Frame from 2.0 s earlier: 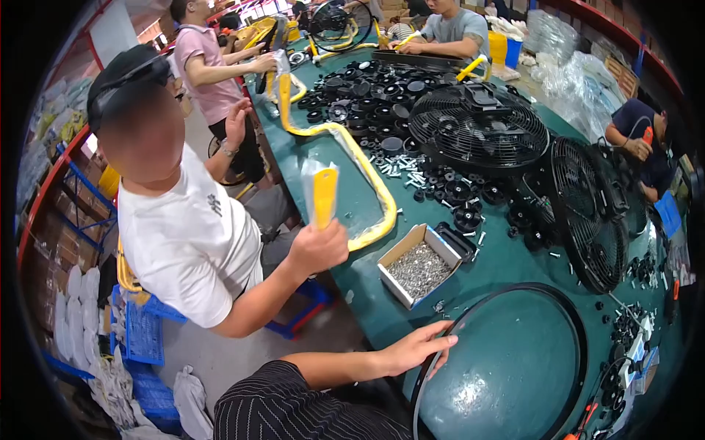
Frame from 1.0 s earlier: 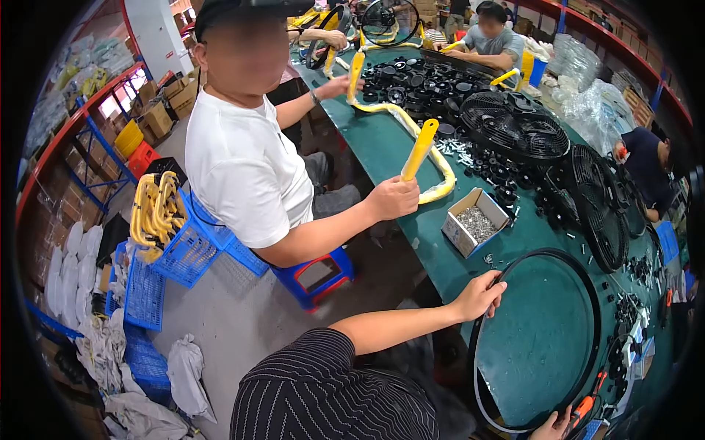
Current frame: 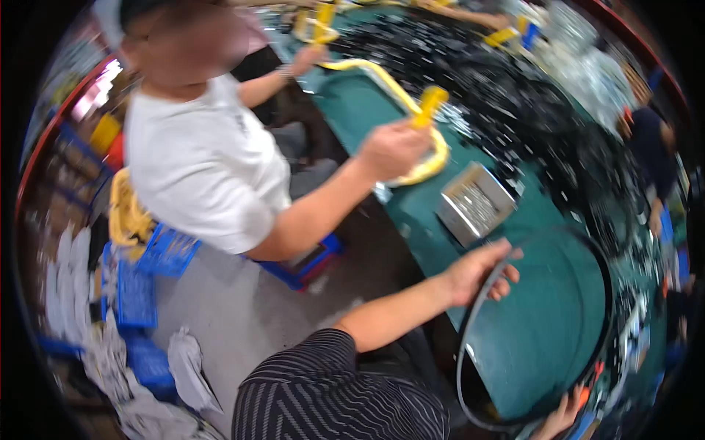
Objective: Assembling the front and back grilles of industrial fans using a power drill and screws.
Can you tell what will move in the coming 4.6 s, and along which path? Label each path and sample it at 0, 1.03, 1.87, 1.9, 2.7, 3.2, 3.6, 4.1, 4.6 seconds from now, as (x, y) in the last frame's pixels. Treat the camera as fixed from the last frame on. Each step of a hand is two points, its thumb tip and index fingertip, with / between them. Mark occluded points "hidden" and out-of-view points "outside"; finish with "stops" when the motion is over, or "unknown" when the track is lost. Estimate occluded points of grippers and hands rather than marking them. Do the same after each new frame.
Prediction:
black plastic fan rim ring: (535, 328) (546, 329) (551, 344) (548, 351) (567, 316) (562, 314) (561, 312) (569, 306) (568, 326)
left hand: (503, 241)/(518, 255) (464, 276)/(490, 278) (521, 260)/(531, 249) (538, 275)/(548, 255) (537, 269)/(521, 288) (534, 341)/(540, 285) (530, 352)/(536, 279) (524, 377)/(535, 289) (514, 267)/(526, 256)
right hand: (568, 393)/(582, 381) (571, 413)/(582, 406) (596, 416)/(611, 406) (606, 411)/(620, 399) (484, 405)/(491, 376) (518, 418)/(517, 410) (522, 420)/(524, 400) (526, 420)/(533, 399) (543, 420)/(547, 407)

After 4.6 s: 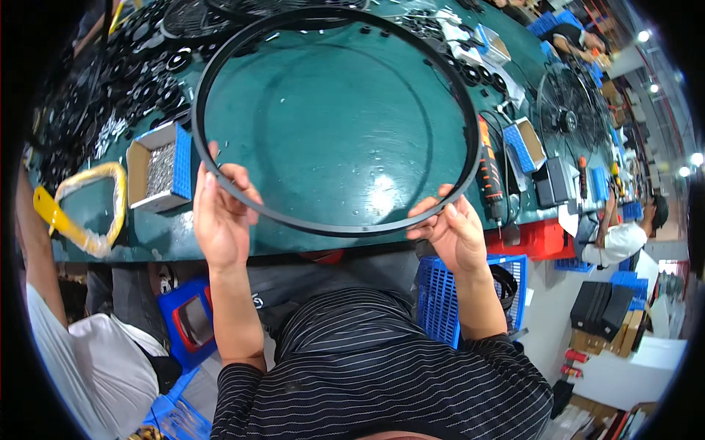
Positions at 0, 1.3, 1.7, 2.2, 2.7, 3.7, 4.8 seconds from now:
black plastic fan rim ring: (336, 121) (362, 144) (332, 141) (344, 144) stops
left hand: (204, 174)/(216, 142) (300, 234)/(259, 200) (267, 175)/(235, 148) (254, 170)/(230, 145) (251, 174)/(227, 145) (248, 174)/(227, 144) (244, 180)/(229, 154)
right hand: (450, 205)/(438, 189) (384, 255)/(384, 233) (316, 239)/(319, 228) (436, 147)/(459, 122) (443, 128)/(467, 104) (414, 128)/(435, 98) (421, 127)/(430, 98)

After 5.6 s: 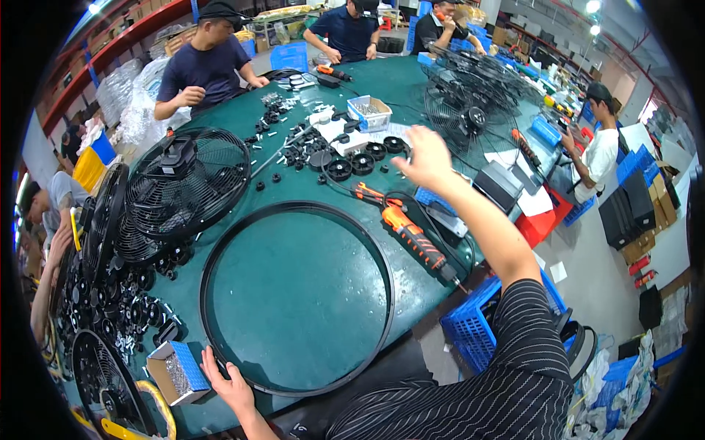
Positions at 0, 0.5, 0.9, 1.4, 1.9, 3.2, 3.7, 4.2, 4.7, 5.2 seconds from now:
black wire fan grille with motor housing: (465, 119) (467, 112) (458, 104) (436, 102) (416, 69) (261, 384) (204, 436) (233, 358) (259, 318) (228, 324)
left hand: (228, 367)/(210, 349) (232, 363)/(210, 353) (226, 361)/(208, 353) (225, 366)/(208, 356) (223, 365)/(199, 352) outside/(253, 417) outside/(257, 401) outside/(348, 386) (241, 384)/(222, 375) (247, 376)/(227, 363)
right hand: (396, 160)/(408, 133) (453, 144)/(455, 143) (430, 123)/(430, 120) (416, 69)/(423, 62) outside (310, 115)/(313, 134) (347, 329)/(297, 238) (326, 329)/(263, 241) (318, 301)/(262, 255) (306, 303)/(255, 262)

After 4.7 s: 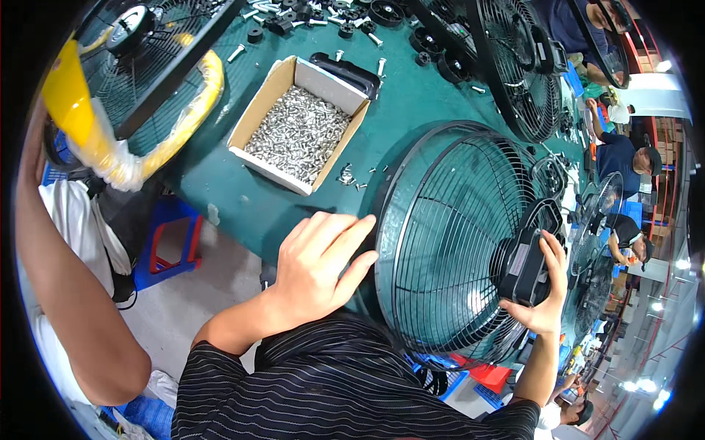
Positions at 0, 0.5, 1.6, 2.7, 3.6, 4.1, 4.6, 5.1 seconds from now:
black plastic fan rim ring: (457, 236) (452, 236) (447, 235) (450, 232) (454, 240) (446, 241) (446, 243) (450, 249)
black wire fan grille with motor housing: (474, 249) (465, 236) (462, 236) (450, 218) (458, 231) (441, 231) (442, 235) (446, 239)
left hand: (372, 257)/(372, 224) (374, 247)/(379, 211) (363, 244)/(371, 210) (408, 161)/(403, 141) (444, 178)/(441, 160) (358, 143)/(361, 116) (364, 150)/(366, 122) (361, 155)/(361, 120)
right hand: (504, 301)/(542, 240) (495, 286)/(527, 224) (508, 293)/(560, 228) (508, 294)/(520, 286) (493, 307)/(510, 305) (497, 327)/(514, 312) (491, 331)/(514, 314) (489, 345)/(508, 320)

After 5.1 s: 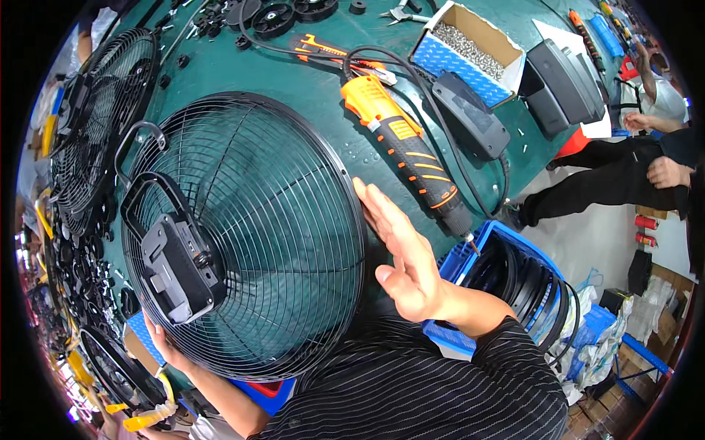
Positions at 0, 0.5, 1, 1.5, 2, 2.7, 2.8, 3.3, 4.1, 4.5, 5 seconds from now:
orange and black electric screwdriver: (405, 152) (405, 152) (405, 152) (405, 152) (405, 152) (391, 136) (389, 132) (497, 149) (465, 256) outside outside
left hand: (154, 328)/(146, 303) (154, 335)/(146, 309) (153, 342)/(147, 319) (151, 352)/(146, 332) (156, 336)/(145, 325) (166, 325)/(160, 317) (165, 323)/(161, 318) (141, 326)/(138, 322) (141, 345)/(135, 341) (221, 416)/(222, 412) (258, 416)/(269, 405)
right hand: (379, 271)/(375, 191) (376, 271)/(375, 190) (370, 277)/(369, 194) (365, 273)/(367, 189) (357, 274)/(367, 212) (388, 162)/(406, 126) (388, 157)/(406, 123) (463, 210)/(485, 140) (408, 293)/(444, 242) outside outside

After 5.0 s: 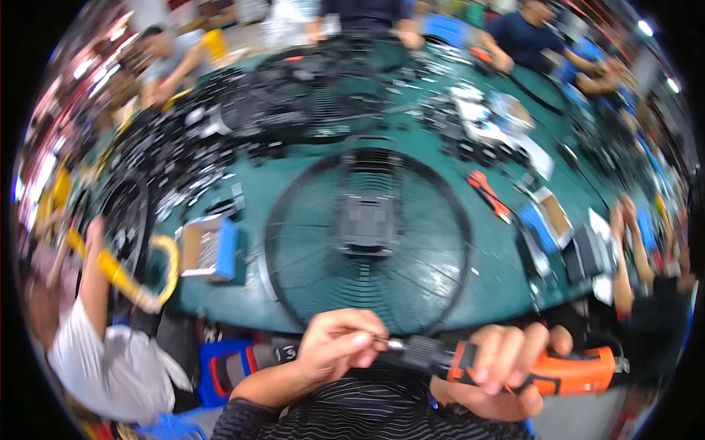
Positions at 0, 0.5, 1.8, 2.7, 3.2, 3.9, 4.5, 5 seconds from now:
orange and black electric screwdriver: (512, 367) (488, 369) (552, 374) (561, 251) (540, 206) (522, 199) (527, 203) (524, 195)
small silver screw: (381, 340) (389, 320) (401, 317) (499, 246) (483, 236) (476, 234) hidden hidden
left hand: (361, 335)/(376, 332) (372, 320)/(388, 318) (400, 318)/(400, 306) (462, 250)/(481, 251) (467, 233)/(473, 241) stops
right hand: (534, 396)/(564, 334) (528, 411)/(565, 356) (543, 404)/(577, 367) (567, 252)/(574, 203) (530, 205)/(528, 173) (508, 201)/(509, 165) (490, 220)/(498, 181) (495, 221)/(492, 185)

